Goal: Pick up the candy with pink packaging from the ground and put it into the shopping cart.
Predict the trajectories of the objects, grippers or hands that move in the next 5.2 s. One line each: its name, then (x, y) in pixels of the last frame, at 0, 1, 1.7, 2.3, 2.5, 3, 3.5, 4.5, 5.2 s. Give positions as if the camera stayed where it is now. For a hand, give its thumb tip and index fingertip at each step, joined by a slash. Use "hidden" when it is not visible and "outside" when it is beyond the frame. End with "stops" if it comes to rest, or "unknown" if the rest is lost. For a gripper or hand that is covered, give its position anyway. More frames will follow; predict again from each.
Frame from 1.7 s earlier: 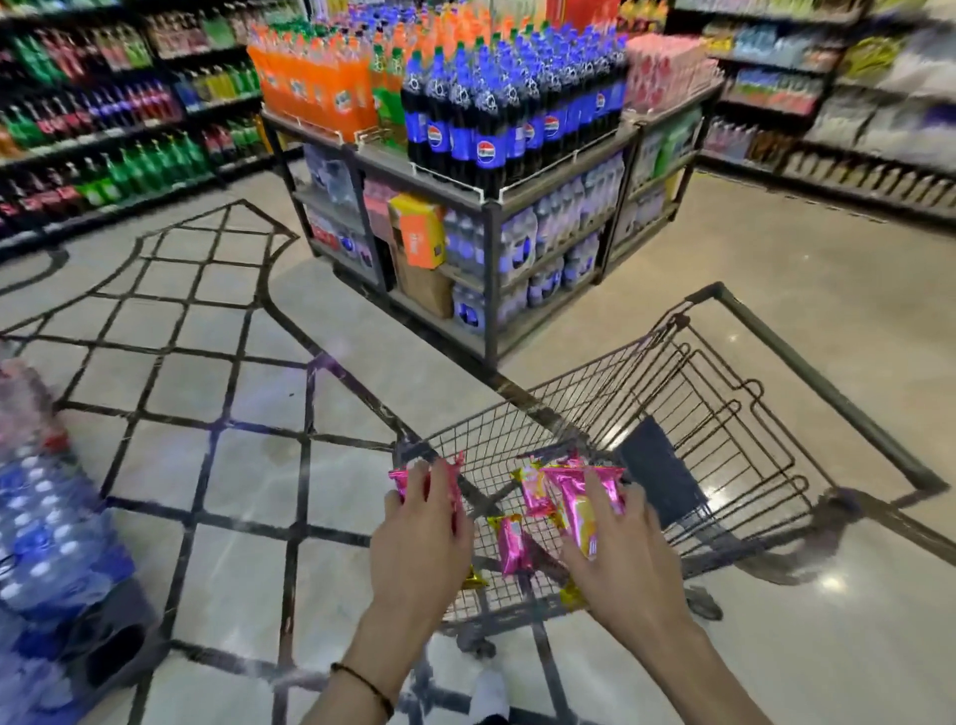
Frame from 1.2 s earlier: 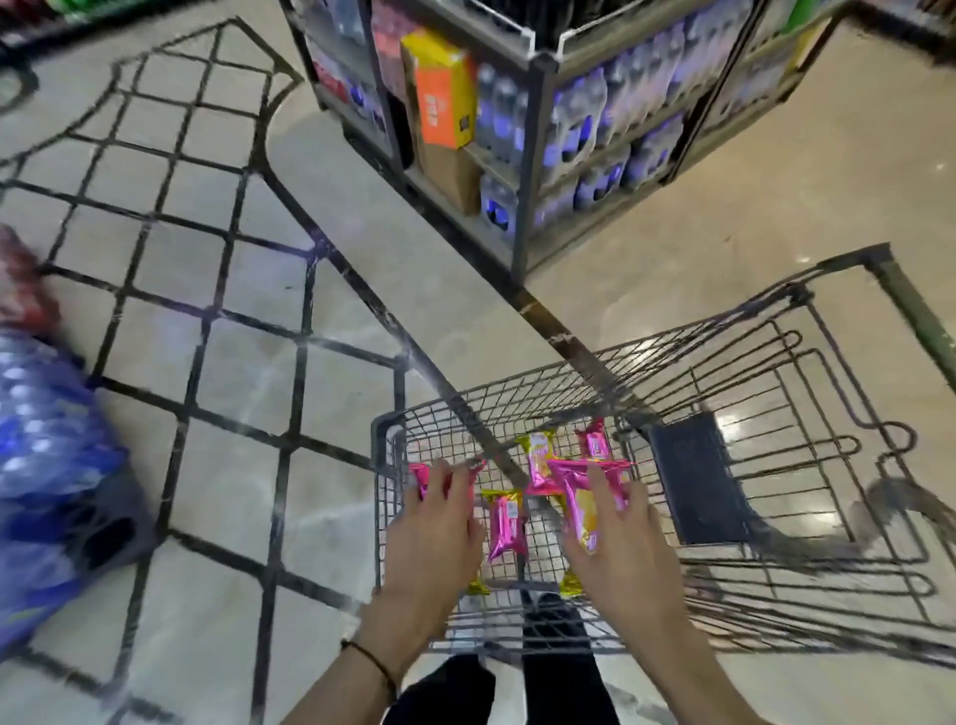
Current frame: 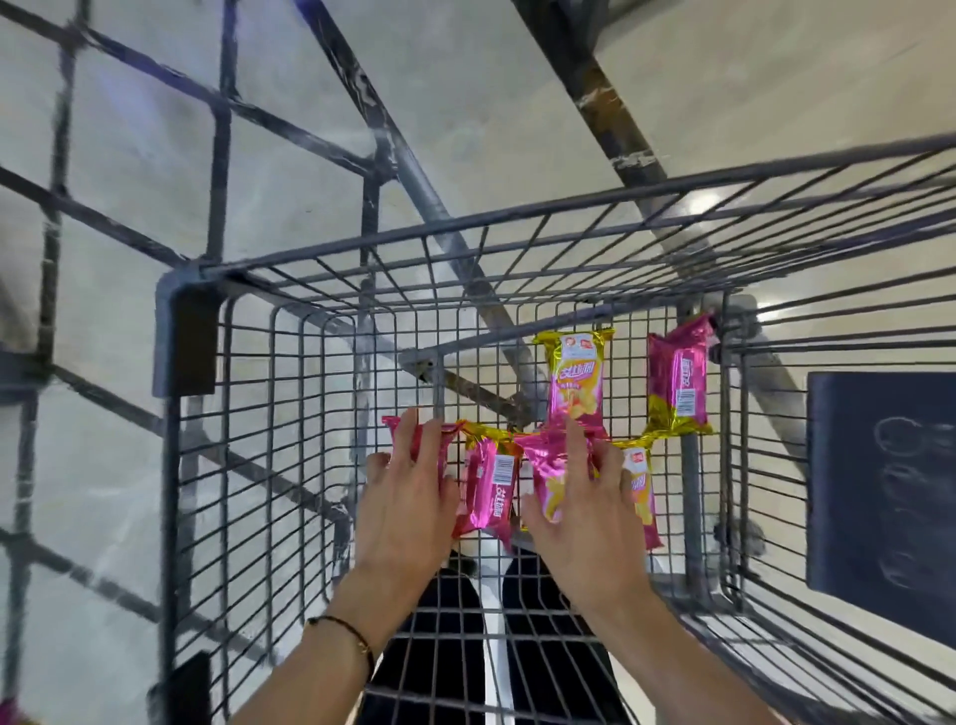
pink and gold candy packet: (423, 456) (400, 538) (400, 538) (400, 538) hidden hidden hidden hidden hidden
pink and gold candy packet: (556, 471) (558, 558) (558, 558) hidden hidden hidden hidden hidden hidden

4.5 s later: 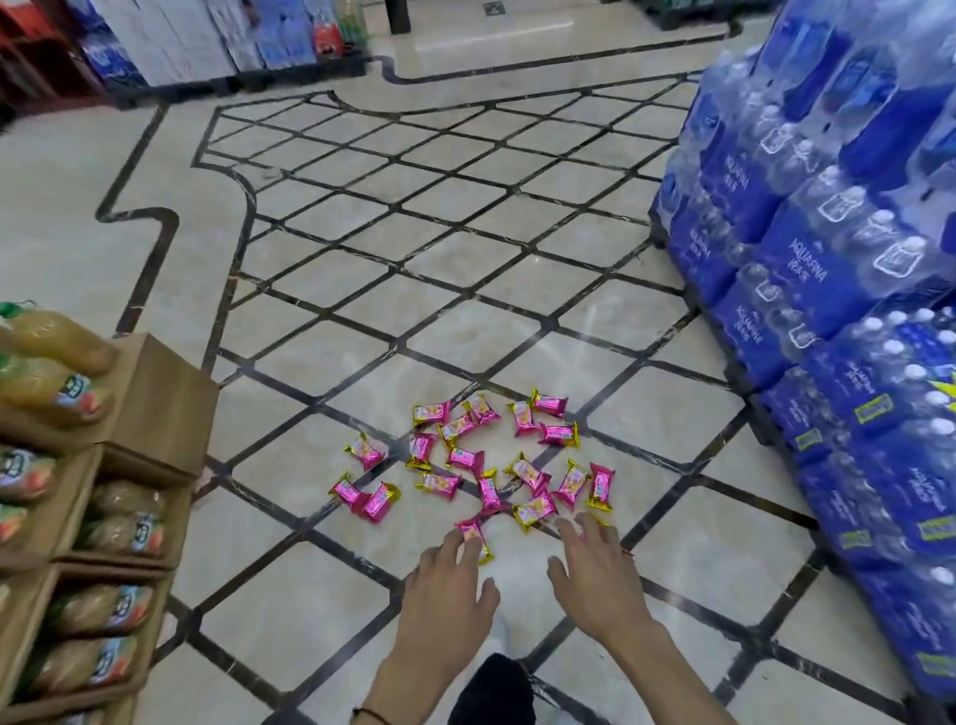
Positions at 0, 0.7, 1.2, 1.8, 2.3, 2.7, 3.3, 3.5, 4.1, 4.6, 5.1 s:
pink and gold candy packet: (472, 538) (472, 538) (472, 538) (469, 533) (466, 535) (462, 509) (447, 380) (457, 353) (527, 304) (595, 345) (905, 624)
pink and gold candy packet: (535, 510) (535, 510) (535, 510) (530, 512) (529, 520) (526, 479) (578, 361) (586, 329) (686, 284) (804, 359) outside
left hand: (491, 572)/(481, 535) (478, 493)/(469, 475) (488, 539)/(477, 519) (485, 539)/(475, 516) (480, 545)/(473, 516) (483, 515)/(471, 486) (475, 386)/(459, 361) (490, 366)/(467, 326) (571, 312)/(543, 252) (622, 387)/(623, 330) (936, 706)/outside
right hand: (552, 553)/(556, 517) (545, 490)/(539, 463) (549, 535)/(534, 514) (547, 525)/(532, 501) (538, 539)/(540, 516) (526, 502)/(541, 479) (566, 362)/(605, 373) (567, 350)/(608, 335) (660, 293)/(707, 267) (764, 358)/(845, 370) outside

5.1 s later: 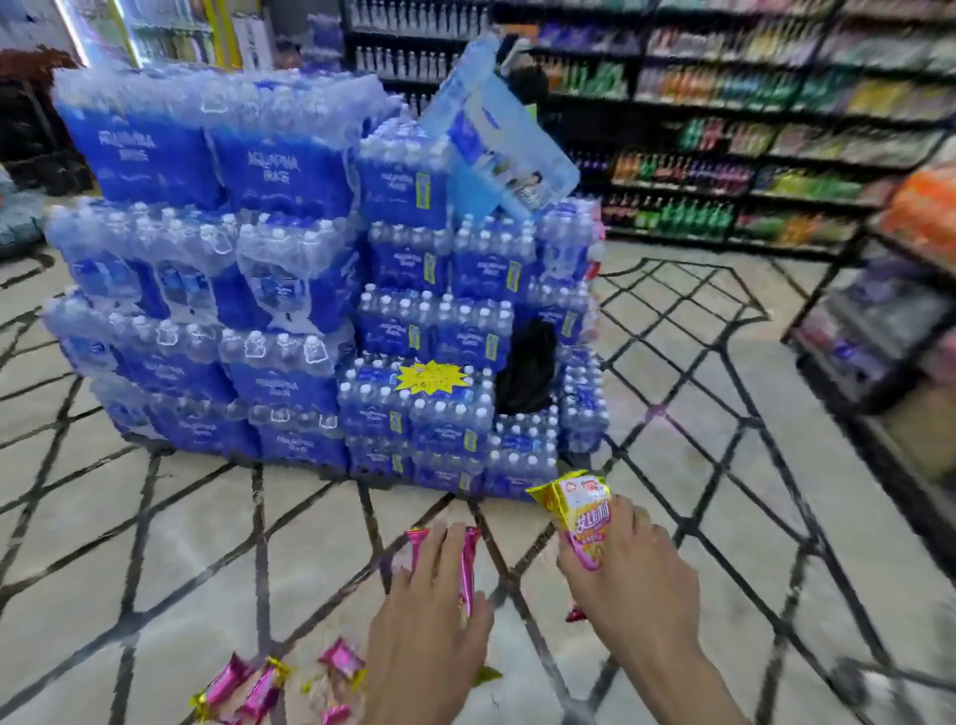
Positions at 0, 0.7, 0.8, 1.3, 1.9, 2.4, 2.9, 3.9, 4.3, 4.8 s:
pink and gold candy packet: (448, 568) outside outside outside outside outside outside outside outside outside
pink and gold candy packet: (583, 516) outside outside outside outside outside outside outside stops
left hand: (484, 584)/(458, 510) outside outside outside outside outside outside outside outside outside
right hand: (563, 530)/(606, 512) outside outside outside outside outside outside outside outside outside

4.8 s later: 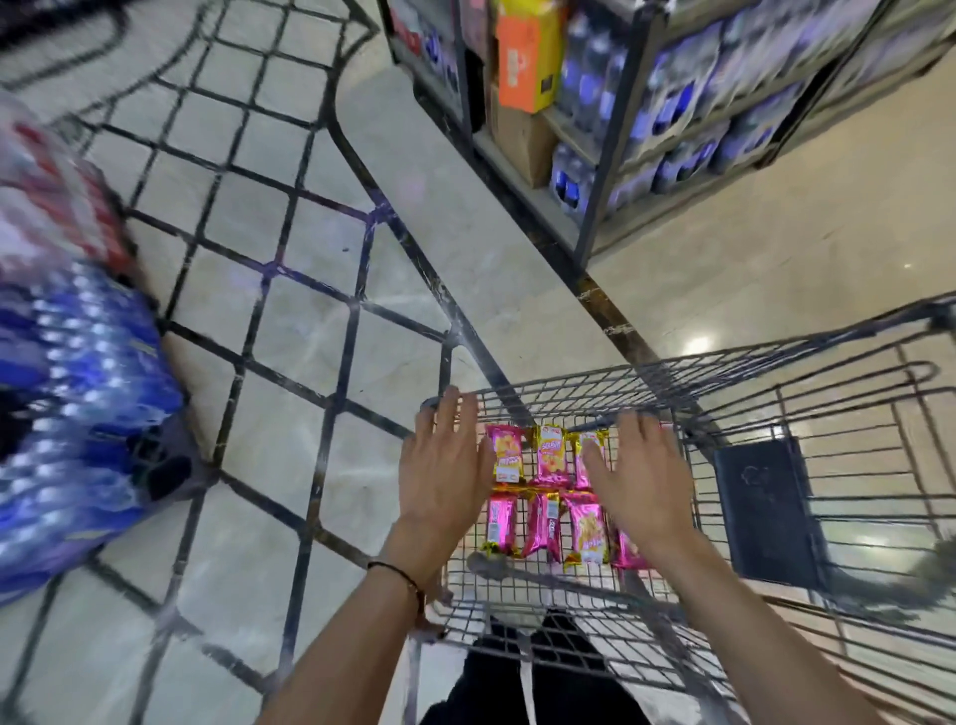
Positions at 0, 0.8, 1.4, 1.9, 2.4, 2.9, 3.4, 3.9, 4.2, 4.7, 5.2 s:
left hand: (484, 437)/(467, 402) (288, 479)/(248, 430) outside unknown
right hand: (590, 440)/(623, 427) (458, 431)/(494, 392) outside/(173, 639) outside unknown

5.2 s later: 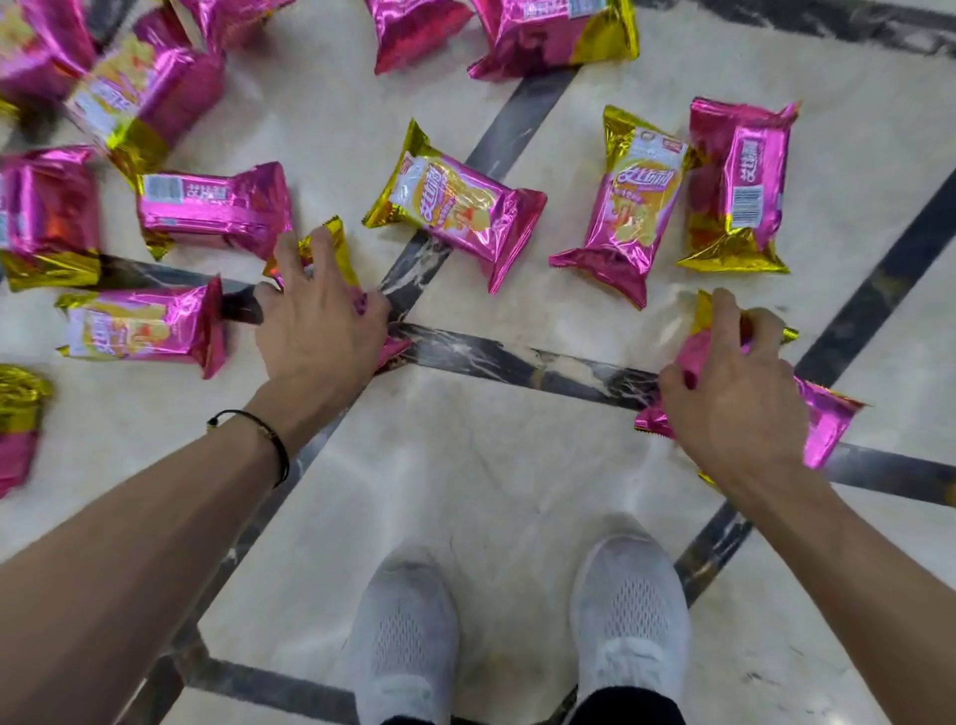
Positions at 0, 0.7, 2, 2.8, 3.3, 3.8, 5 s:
pink and gold candy packet: (339, 292) (298, 272) hidden hidden hidden hidden hidden
pink and gold candy packet: (705, 374) (949, 359) hidden hidden hidden hidden hidden
left hand: (367, 292)/(324, 237) (344, 345)/(316, 119) unknown
right hand: (678, 370)/(716, 303) (882, 379)/outside unknown

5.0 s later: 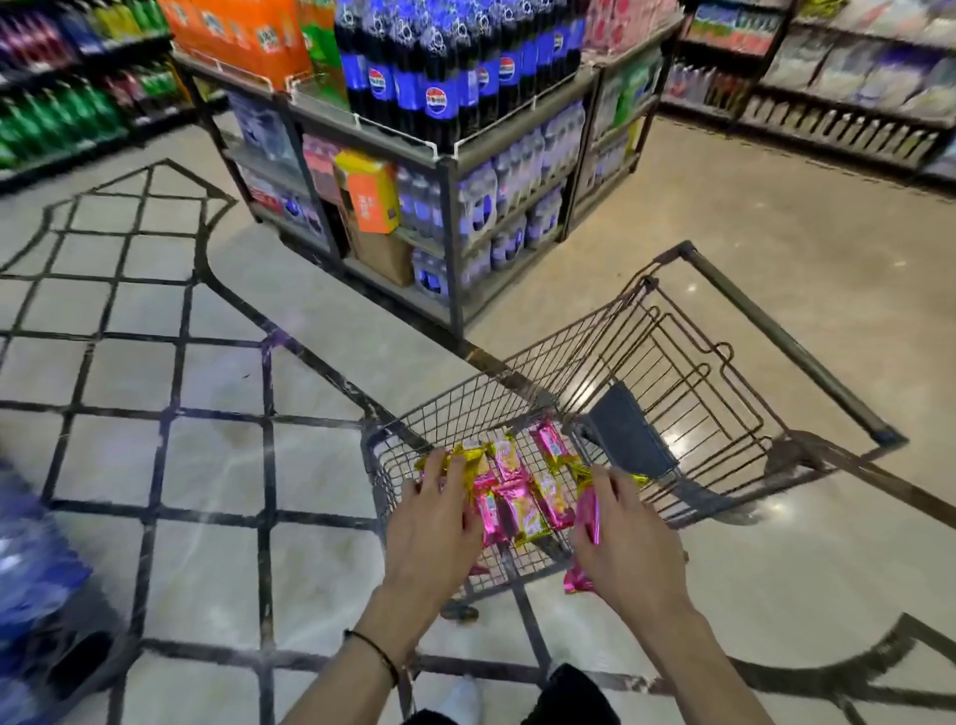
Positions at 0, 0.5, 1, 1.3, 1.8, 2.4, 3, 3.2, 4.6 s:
pink and gold candy packet: (453, 486) (478, 432) (466, 485) (463, 503) (468, 506) (473, 513) (473, 513) (473, 513) hidden
pink and gold candy packet: (595, 520) (574, 414) (542, 434) (528, 447) (525, 445) (531, 444) (531, 444) (531, 444) hidden
left hand: (470, 508)/(463, 456) (510, 428)/(487, 395) (493, 477)/(474, 452) (486, 495)/(471, 475) (489, 494)/(472, 476) (494, 461)/(479, 444) (460, 417)/(440, 399) (446, 390)/(426, 381) outside
right hand: (574, 521)/(592, 473) (566, 419)/(562, 384) (538, 445)/(532, 419) (524, 460)/(518, 433) (523, 456)/(520, 430) (540, 433)/(536, 410) (542, 384)/(538, 361) (537, 366)/(535, 341) outside

